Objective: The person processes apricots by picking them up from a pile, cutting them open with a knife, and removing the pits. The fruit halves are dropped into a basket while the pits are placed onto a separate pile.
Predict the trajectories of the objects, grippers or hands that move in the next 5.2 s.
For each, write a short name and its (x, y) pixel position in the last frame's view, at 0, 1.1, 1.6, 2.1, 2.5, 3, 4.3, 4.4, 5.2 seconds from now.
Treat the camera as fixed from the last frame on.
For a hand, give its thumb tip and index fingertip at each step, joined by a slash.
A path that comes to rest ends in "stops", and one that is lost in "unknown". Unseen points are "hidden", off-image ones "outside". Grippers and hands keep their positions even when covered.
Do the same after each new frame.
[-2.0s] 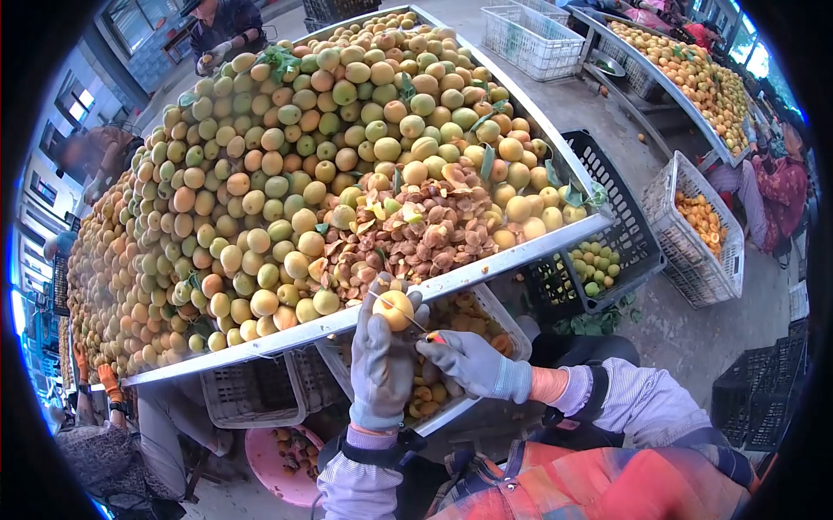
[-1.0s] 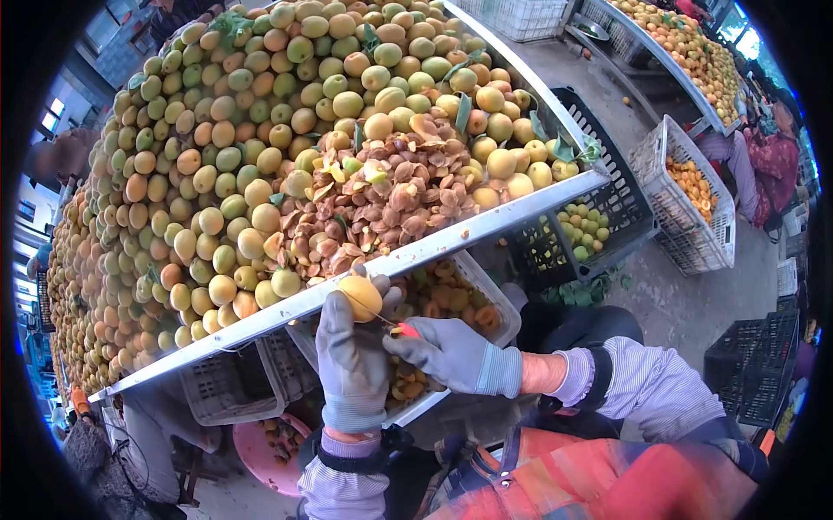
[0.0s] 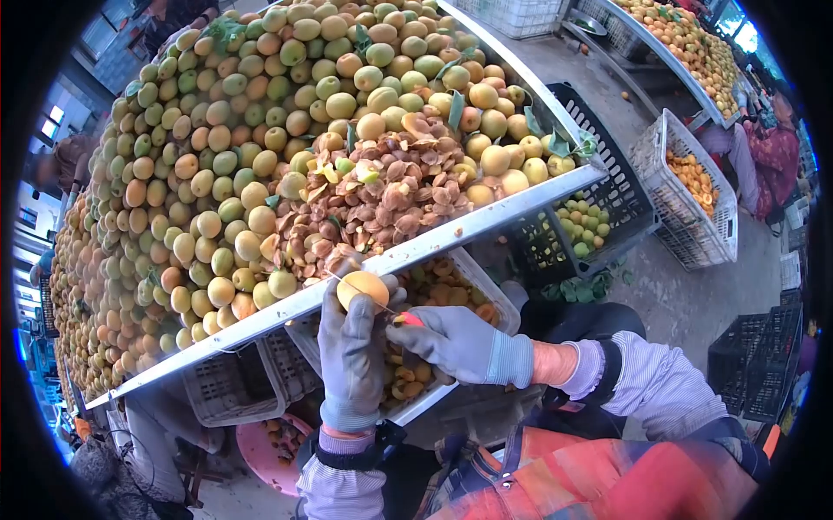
red-handled knife: (402, 317) (403, 319) (400, 321) (402, 324) (393, 337) (410, 269) (419, 254) (399, 266) (494, 197)
yellow-orange apricot: (363, 292) (367, 298) (365, 296) (369, 302) (346, 305) (388, 315) (394, 297) (376, 303) (420, 318)
left hand: (358, 298)/(366, 268) (342, 298)/(372, 272) (356, 297)/(358, 268) (338, 297)/(385, 283) (312, 301)/(373, 281) (356, 312)/(370, 287) (415, 317)/(380, 266) (395, 312)/(362, 266) (436, 333)/(425, 288)
right hand: (394, 332)/(408, 342) (391, 337)/(408, 358) (391, 336)/(400, 352) (392, 348)/(398, 335) (385, 357)/(396, 366) (395, 287)/(394, 298) (398, 271)/(387, 276) (380, 292)/(374, 286) (468, 208)/(424, 226)

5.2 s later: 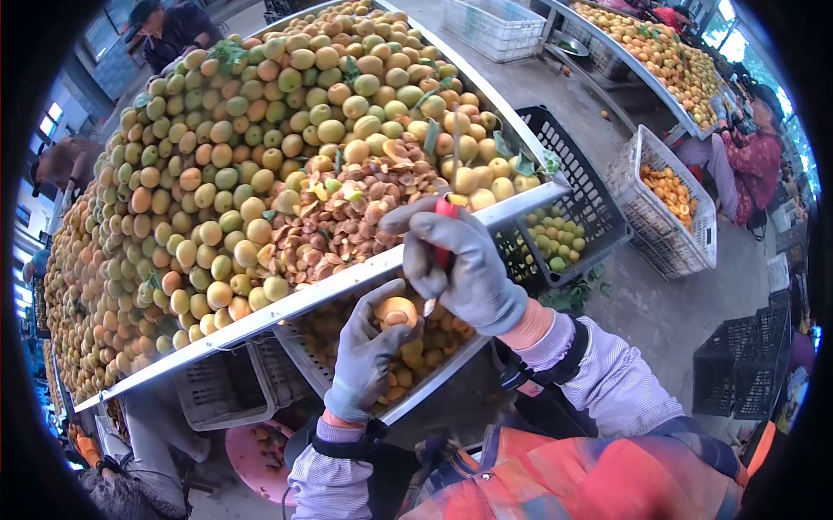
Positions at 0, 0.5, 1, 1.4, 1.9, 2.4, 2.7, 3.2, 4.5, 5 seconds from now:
red-handled knife: (448, 208) (430, 233) (442, 215) (443, 206) (416, 218) (411, 227) (407, 232) (385, 273) (390, 285) (367, 308)
yellow-orange apricot: (396, 315) (419, 331) (412, 322) (410, 320) hidden hidden hidden hidden hidden hidden
yellow-green apricot: hidden hidden hidden hidden hidden hidden hidden (168, 280) (310, 278) (317, 280)
left hand: (409, 327)/(400, 290) (425, 347)/(424, 307) (421, 332)/(410, 297) (410, 312)/(409, 298) (330, 196)/(322, 189) (305, 178)/(307, 199) (303, 204)/(312, 222) (195, 280)/(186, 269) (291, 298)/(302, 253) (324, 303)/(303, 256)
right hand: (427, 217)/(394, 232) (391, 247)/(393, 283) (422, 212)/(407, 250) (423, 198)/(404, 235) (391, 227)/(396, 237) (391, 238)/(402, 251) (390, 246)/(402, 261) (370, 291)/(375, 296) (389, 293)/(372, 323) (376, 328)/(353, 333)

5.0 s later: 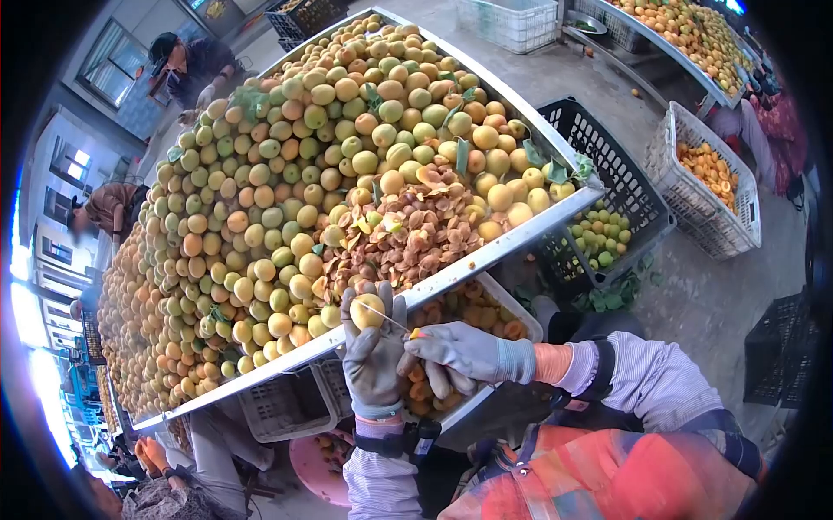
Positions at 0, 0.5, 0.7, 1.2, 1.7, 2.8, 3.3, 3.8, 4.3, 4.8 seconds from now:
yellow-green apricot: (367, 311) (368, 314) (368, 314) (375, 309) (387, 312) (393, 314) (393, 313) (390, 317) (392, 317) (401, 321)
left hand: (374, 333)/(352, 290) (363, 327)/(351, 293) (360, 324)/(354, 289) (374, 317)/(365, 285) (377, 320)/(389, 288) (388, 319)/(388, 292) (392, 315)/(395, 291) (364, 314)/(396, 300) (378, 320)/(394, 300) (375, 320)/(414, 307)
right hand: (421, 353)/(403, 355) (407, 351)/(406, 367) (408, 349)/(408, 362) (411, 335)/(419, 373) (414, 343)/(418, 368) (413, 342)/(421, 369) (418, 339)/(423, 367) (418, 355)/(420, 374) (421, 346)/(433, 381) (421, 351)/(433, 377)

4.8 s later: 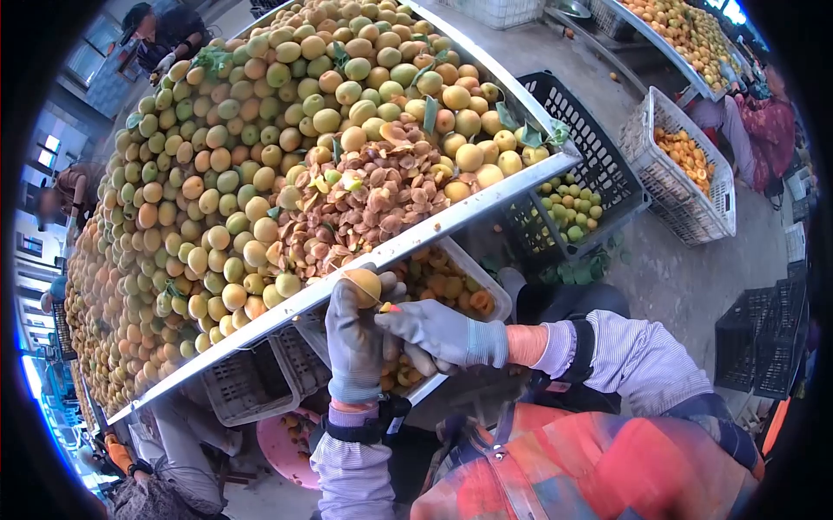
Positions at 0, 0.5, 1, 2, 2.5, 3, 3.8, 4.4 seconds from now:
red-handled knife: (387, 308) (387, 303) (387, 309) (394, 305) (389, 314) (393, 326) (395, 257) (376, 256)
yellow-green apricot: (361, 287) (360, 284) (361, 287) (360, 285) (365, 292) (302, 291) (376, 291) (352, 305)
left hand: (331, 285)/(374, 272) (332, 289)/(369, 269) (342, 285)/(372, 269) (362, 283)/(367, 267) (345, 287)/(376, 277) (286, 297)/(306, 269) (392, 293)/(371, 275) (316, 290)/(352, 284)
right hand: (382, 320)/(397, 350) (384, 313)/(394, 341) (382, 319)/(393, 345) (390, 320)/(386, 327) (380, 319)/(392, 341) (385, 341)/(399, 369) (372, 255)/(375, 279) (348, 267)/(372, 281)

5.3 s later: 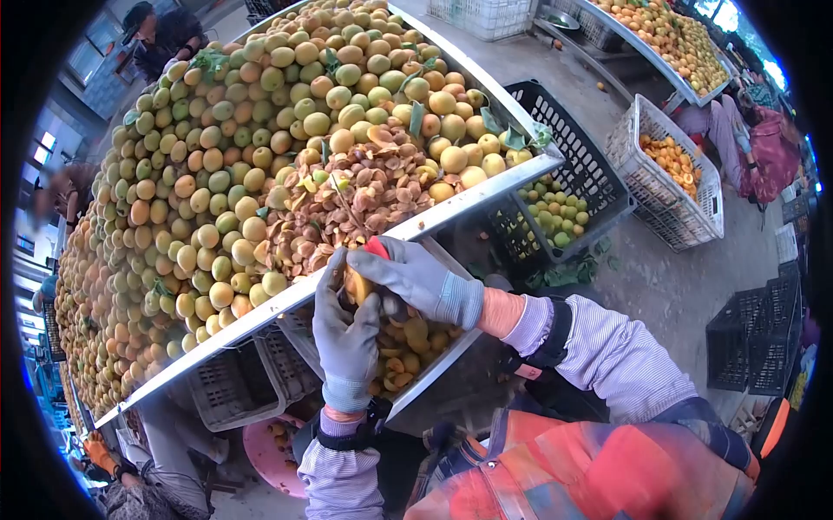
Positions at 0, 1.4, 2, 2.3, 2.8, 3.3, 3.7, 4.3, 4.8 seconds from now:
red-handled knife: (372, 246) (430, 181) (418, 222) (409, 220) (427, 203) (422, 194) (418, 188) (426, 180) (487, 139)
yellow-green apricot: (359, 285) (408, 296) (415, 311) (407, 311) (406, 306) (388, 308) (382, 297) (394, 284) (377, 237)
left hand: (375, 293)/(346, 255) (421, 314)/(395, 259) (420, 320)/(411, 276) (419, 314)/(414, 283) (408, 302)/(410, 272) (390, 313)/(380, 281) (393, 307)/(398, 282) (404, 293)/(393, 249) (367, 212)/(376, 205)
right hand: (354, 255)/(363, 279) (414, 180)/(380, 217) (372, 229)/(384, 268) (368, 229)/(381, 270) (396, 191)/(390, 235) (401, 181)/(386, 219) (395, 173)/(379, 223) (404, 168)/(390, 194) (465, 119)/(439, 141)

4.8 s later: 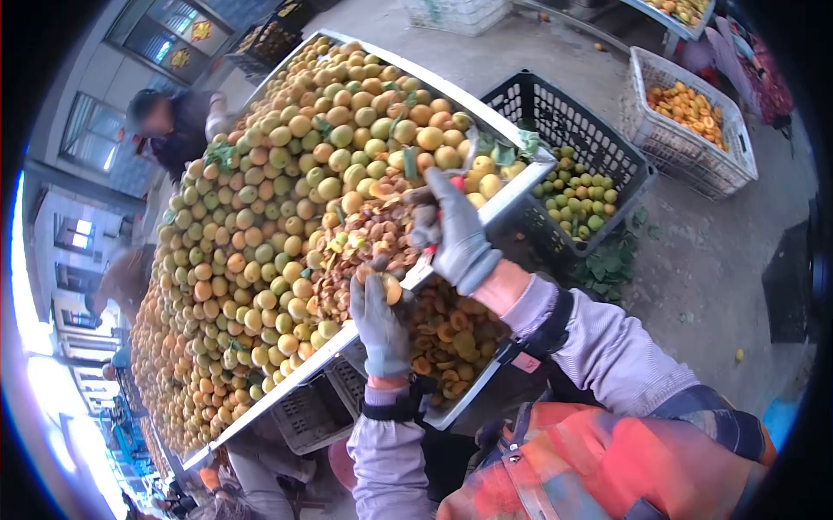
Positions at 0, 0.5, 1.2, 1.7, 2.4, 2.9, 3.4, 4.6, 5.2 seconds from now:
red-handled knife: (457, 182) (437, 195) (393, 272) (385, 294) (400, 274) (396, 294) (333, 391) (344, 519) (346, 508)
yellow-green apricot: (387, 289) (362, 308) hidden hidden hidden hidden hidden hidden hidden
blemished orange apricot: hidden hidden (236, 263) (231, 270) (336, 304) (304, 343) (282, 441) outside outside
left hand: (372, 273)/(382, 261) (345, 277)/(364, 283) (239, 267)/(221, 265) (239, 269)/(223, 273) (325, 324)/(321, 288) (286, 352)/(286, 324) (280, 450)/(269, 432) outside outside
right hand: (433, 170)/(415, 198) (418, 191)/(405, 221) (370, 283)/(385, 300) (367, 311)/(385, 323) (380, 287)/(396, 303) (378, 312)/(393, 319) (327, 408)/(341, 407) outside/(352, 515) (351, 516)/(356, 504)

